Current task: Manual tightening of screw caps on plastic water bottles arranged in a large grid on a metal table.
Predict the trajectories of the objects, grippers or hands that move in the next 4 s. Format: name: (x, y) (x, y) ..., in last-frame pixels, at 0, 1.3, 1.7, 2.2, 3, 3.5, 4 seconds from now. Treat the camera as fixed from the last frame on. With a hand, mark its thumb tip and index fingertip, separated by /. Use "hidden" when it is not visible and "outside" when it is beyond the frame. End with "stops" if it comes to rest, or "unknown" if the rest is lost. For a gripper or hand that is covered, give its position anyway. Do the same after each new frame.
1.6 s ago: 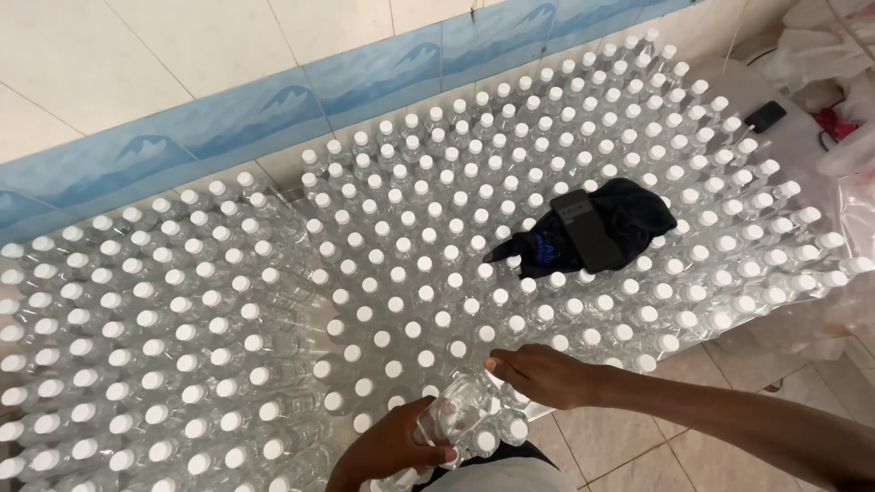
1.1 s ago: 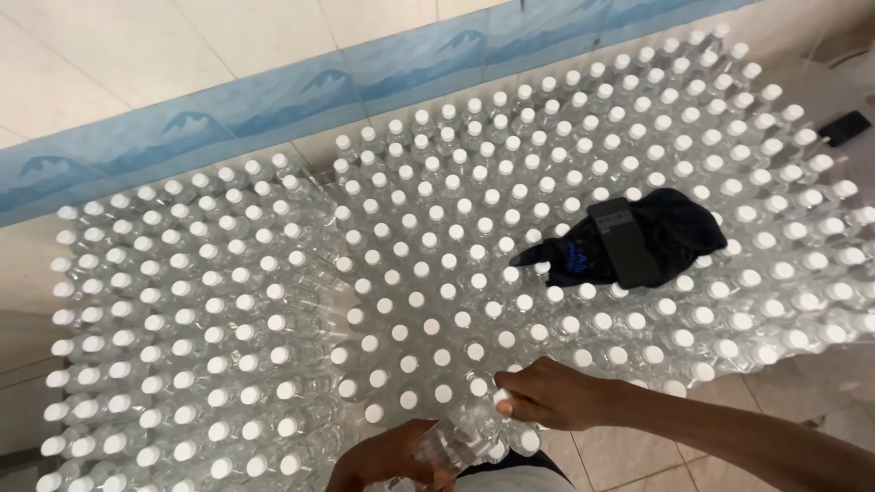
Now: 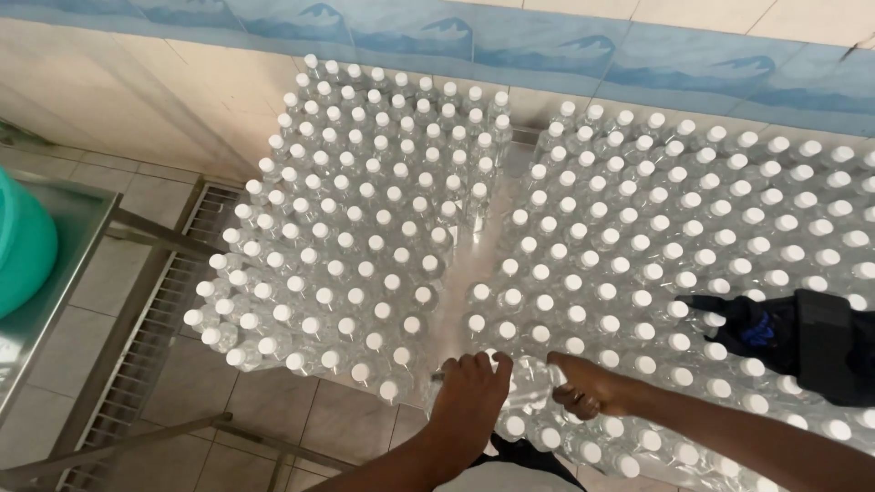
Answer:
clear water bottle with white cap: (509, 381) (466, 225) stops
clear water bottle with white cap: (506, 271) hidden (471, 301) (486, 312) (559, 346) (566, 385) (585, 438)
left hand: (472, 420)/(495, 360) (414, 386)/(398, 344) (432, 377)/(419, 335) (492, 363)/(484, 280) (569, 375)/(558, 362) (556, 435)/(544, 370) (568, 475)/(582, 443)
right hand: (551, 362)/(544, 373) (462, 235)/(471, 212) (472, 301)/(478, 286) (508, 310)/(500, 284) (632, 326)/(621, 301) (608, 368)/(630, 391) (644, 455)/(647, 437)

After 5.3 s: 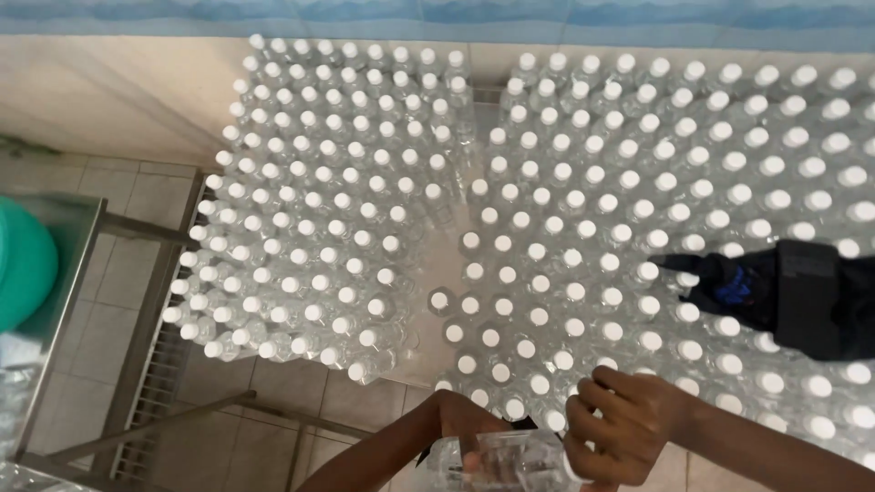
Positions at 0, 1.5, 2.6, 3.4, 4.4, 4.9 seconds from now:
clear water bottle with white cap: (503, 462) (419, 232) (433, 224) stops
clear water bottle with white cap: (470, 246) hidden (455, 249) (487, 297) (537, 326) (505, 377)
left hand: (474, 461)/(522, 476) (371, 320)/(334, 270) (396, 358)/(390, 320) (512, 336)/(517, 280) (539, 360)/(544, 336) (511, 419)/(524, 374)
right hand: (572, 468)/(575, 438) (423, 230)/(434, 216) (469, 248)/(481, 227) (511, 269)/(519, 247) (588, 301)/(580, 267) (559, 362)/(566, 351)

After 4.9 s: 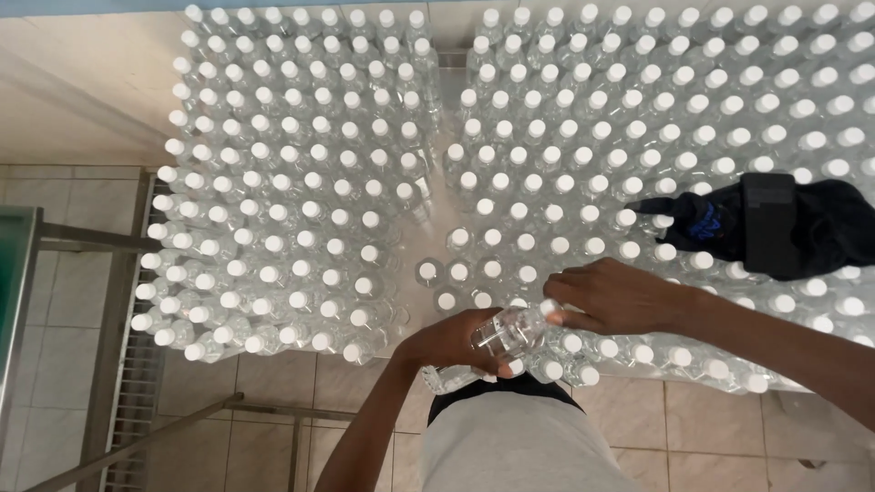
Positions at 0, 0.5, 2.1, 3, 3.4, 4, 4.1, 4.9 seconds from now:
clear water bottle with white cap: (503, 335) (515, 321) (440, 365) (423, 235) (403, 227) stops
clear water bottle with white cap: (429, 273) (429, 273) (429, 273) (429, 273) (429, 273) (423, 271) (421, 272) (490, 270)
left hand: (513, 374)/(520, 331) (517, 366)/(507, 310) (464, 346)/(492, 318) (450, 262)/(412, 208) (382, 343)/(375, 309) (406, 337)/(395, 301) (406, 335)/(395, 298) (505, 286)/(503, 266)
right hand: (552, 315)/(557, 304) (558, 324)/(547, 282) unknown

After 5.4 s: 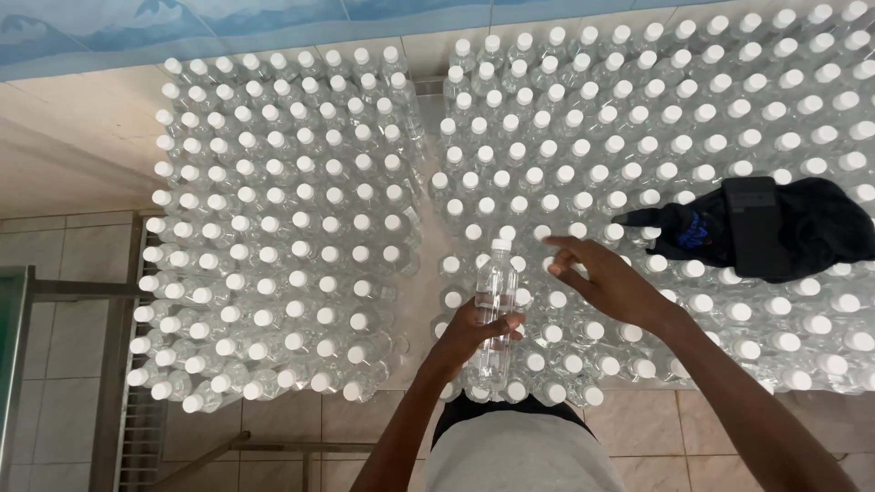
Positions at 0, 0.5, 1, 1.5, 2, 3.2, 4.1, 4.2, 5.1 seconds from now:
clear water bottle with white cap: (496, 309) (496, 324) (503, 342) (507, 349) (501, 355) (395, 290) stops
left hand: (515, 322)/(509, 302) (500, 367)/(498, 321) (496, 386)/(493, 322) (495, 389)/(497, 328) (490, 394)/(492, 338) (392, 312)/(379, 264) (430, 407)/(408, 367) (431, 403)/(409, 361) (433, 395)/(415, 304)
right hand: (554, 270)/(542, 245) (532, 300)/(530, 285) (547, 345)/(534, 306) (550, 353)/(545, 314) (538, 334)/(569, 353) (425, 246)/(436, 263) (395, 289)/(394, 272) (391, 293)/(390, 270) (432, 359)/(432, 336)

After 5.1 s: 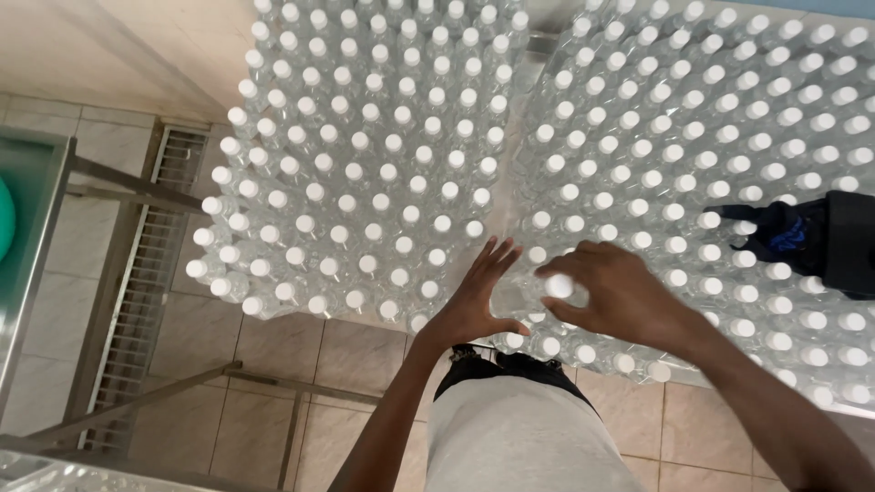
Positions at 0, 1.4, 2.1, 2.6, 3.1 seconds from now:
clear water bottle with white cap: (533, 292) (597, 305) (601, 315) (589, 365) (542, 261)
left hand: (531, 341)/(521, 249) (571, 326)/(586, 273) (580, 343)/(586, 287) (554, 394)/(600, 379) (526, 309)/(524, 253)
right hand: (547, 303)/(545, 281) (651, 301)/(656, 300) (650, 304)/(671, 346) (665, 394)/(673, 345) (590, 213)/(609, 261)

